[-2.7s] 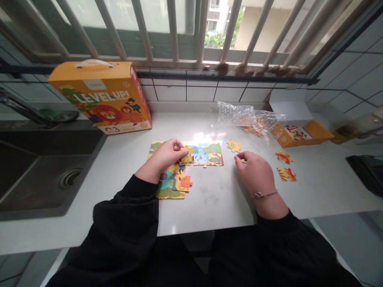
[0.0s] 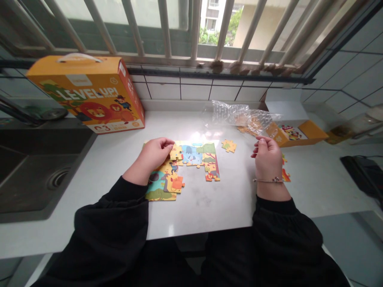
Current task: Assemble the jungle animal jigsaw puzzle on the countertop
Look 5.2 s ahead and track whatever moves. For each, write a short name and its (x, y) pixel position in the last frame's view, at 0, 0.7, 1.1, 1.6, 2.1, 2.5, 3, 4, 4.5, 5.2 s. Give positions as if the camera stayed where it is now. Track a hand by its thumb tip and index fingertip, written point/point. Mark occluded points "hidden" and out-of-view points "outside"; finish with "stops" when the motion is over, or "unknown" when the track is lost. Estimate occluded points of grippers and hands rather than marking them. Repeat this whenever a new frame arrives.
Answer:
yellow patterned jigsaw piece: (176, 152) (176, 152) (172, 152) (170, 147) stops
jigsaw corner piece with orange lion body: (175, 183) (175, 183) (175, 183) (177, 183) (175, 170) (161, 160) (163, 150) (178, 171) (213, 188) (215, 188)
left hand: (174, 148)/(175, 146) (181, 158)/(177, 151) (178, 157)/(175, 152) (173, 193)/(177, 177) (175, 176)/(174, 168) (164, 163)/(160, 157) (172, 153)/(167, 144) (182, 172)/(167, 168) (211, 188)/(199, 190) (218, 206)/(214, 190)
right hand: (262, 139)/(256, 138) (230, 151)/(233, 143) (230, 150)/(233, 142) (235, 146)/(238, 140) (232, 149)/(234, 147) stops

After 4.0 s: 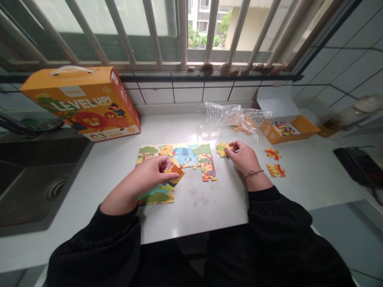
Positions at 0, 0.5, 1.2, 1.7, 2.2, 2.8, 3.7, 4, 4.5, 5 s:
jigsaw corner piece with orange lion body: (175, 173) (210, 188) stops
yellow jigsaw piece with green grass: (223, 149) (222, 149) (222, 149) (222, 149) (221, 147) (194, 171) (181, 193) stops
yellow jigsaw piece with red leaves: (276, 171) (276, 171) (276, 171) (276, 171) (276, 171) (276, 171) (276, 171) (276, 171) (276, 171) (268, 168)
left hand: (179, 174)/(164, 171) (208, 187)/(197, 190) (216, 205)/(211, 189) (213, 204)/(211, 191) (212, 201)/(212, 191) (178, 161)/(180, 159) (182, 189)/(178, 177) (182, 189)/(177, 178) (184, 185)/(176, 177) (182, 183)/(176, 177)
right hand: (227, 149)/(229, 148) (227, 149)/(229, 147) (227, 149)/(229, 148) (227, 149)/(229, 147) (226, 145)/(226, 147) (200, 173)/(203, 170) (190, 194)/(193, 194) (192, 194)/(192, 194) (237, 158)/(239, 158) (260, 172)/(264, 160)

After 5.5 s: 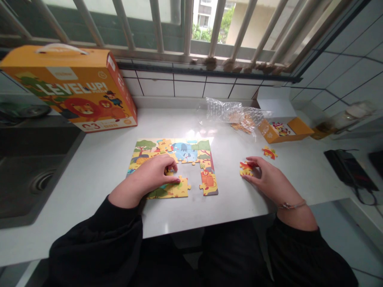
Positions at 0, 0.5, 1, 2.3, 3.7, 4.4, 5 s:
yellow jigsaw piece with red leaves: (247, 169) (242, 166) (197, 186) stops
jigsaw piece with red-maned lion face: (270, 153) (270, 153) (270, 153) (270, 153) (270, 153) (270, 153) (259, 154)
left hand: (179, 180)/(174, 173) (178, 180)/(174, 174) (178, 180)/(174, 173) (179, 180)/(174, 173) (178, 180)/(174, 174) (178, 180)/(174, 173) (162, 150)/(161, 147)
right hand: (244, 174)/(247, 161) (236, 171)/(240, 161) (196, 194)/(192, 179) (188, 197)/(195, 184) (195, 192)/(196, 188) (200, 195)/(199, 183) (247, 159)/(252, 151)

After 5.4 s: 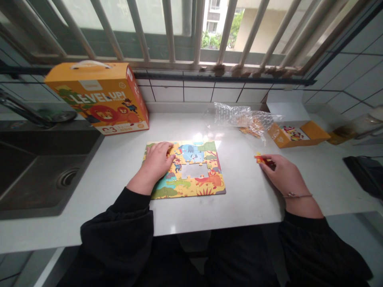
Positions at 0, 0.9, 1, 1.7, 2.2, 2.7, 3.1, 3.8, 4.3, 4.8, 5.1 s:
yellow patterned jigsaw piece: (174, 149) (177, 156) (177, 155) (182, 156) (188, 165) (189, 168) (189, 169) (189, 170) (188, 171) (188, 171) hidden
jigsaw piece with red-maned lion face: (262, 159) (238, 162) (236, 162) (195, 162) (201, 155) (202, 155) (202, 155) (202, 155) (199, 169) (200, 172) (200, 173)
left hand: (174, 156)/(175, 148) (177, 161)/(181, 153) (175, 160)/(180, 153) (176, 155)/(181, 151) (188, 169)/(192, 162) (189, 175)/(191, 166) (188, 177)/(192, 167) (186, 178)/(187, 170) (187, 176)/(187, 171) (187, 176)/(187, 171) (191, 175)/(194, 174)
right hand: (261, 163)/(261, 159) (241, 167)/(243, 158) (240, 166)/(242, 158) (199, 164)/(201, 158) (203, 159)/(210, 152) (203, 158)/(210, 152) (203, 158)/(210, 152) (203, 159)/(210, 154) (204, 170)/(209, 166) (204, 175)/(209, 169) (203, 178)/(208, 171)

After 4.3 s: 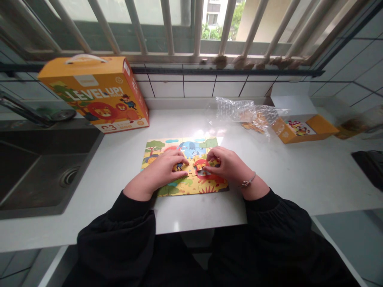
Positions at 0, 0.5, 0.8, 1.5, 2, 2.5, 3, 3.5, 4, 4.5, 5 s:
jungle animal jigsaw puzzle: (183, 165) (183, 165) (183, 165) (183, 165) (183, 165) (183, 165) (183, 165) (182, 165) (186, 157) (192, 140) (189, 129)
empty clear plastic bag: (232, 112) (232, 112) (232, 112) (232, 112) (232, 112) (232, 112) (232, 112) (232, 112) (232, 112) (233, 99) (226, 107)
left hand: (188, 173)/(188, 168) (188, 173)/(189, 168) (192, 173)/(195, 171) (192, 173)/(198, 171) (193, 173)/(198, 170) (193, 173)/(196, 172) (195, 179)/(196, 173) (177, 198)/(184, 180) (180, 182)/(186, 171) (185, 162)/(191, 153) (183, 146)/(185, 139)
right hand: (206, 167)/(211, 163) (206, 172)/(211, 166) (205, 176)/(209, 168) (206, 174)/(206, 167) (204, 174)/(203, 168) (204, 174)/(202, 169) (205, 168)/(205, 164) (216, 144)/(219, 135) (224, 126)/(224, 126) (232, 120)/(233, 108) (224, 125)/(220, 118)

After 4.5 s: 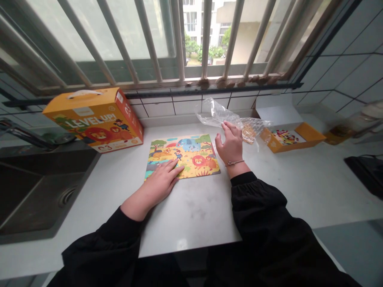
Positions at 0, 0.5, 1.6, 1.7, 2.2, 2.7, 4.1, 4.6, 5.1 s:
jungle animal jigsaw puzzle: (182, 156) (179, 146) (177, 142) stops
empty clear plastic bag: (217, 116) (211, 124) (208, 130) stops
clear plastic bag of puzzle pieces: (250, 131) (250, 131) (241, 130) (241, 130) (246, 136) (242, 142) (238, 178) (212, 176) (188, 167)
left hand: (177, 177)/(183, 168) (175, 162)/(177, 155) (175, 161)/(177, 156) (175, 161)/(178, 156) (181, 162)/(183, 159) (196, 147)/(197, 139) (235, 162)/(227, 163) (207, 151)/(209, 159) (171, 146)/(179, 146)
right hand: (219, 135)/(219, 124) (212, 140)/(209, 133) (249, 131)/(250, 127) (251, 131)/(251, 125) (269, 126)/(264, 118) (256, 136)/(248, 131) (250, 189)/(246, 176) (215, 175)/(212, 169) (184, 165)/(184, 160)

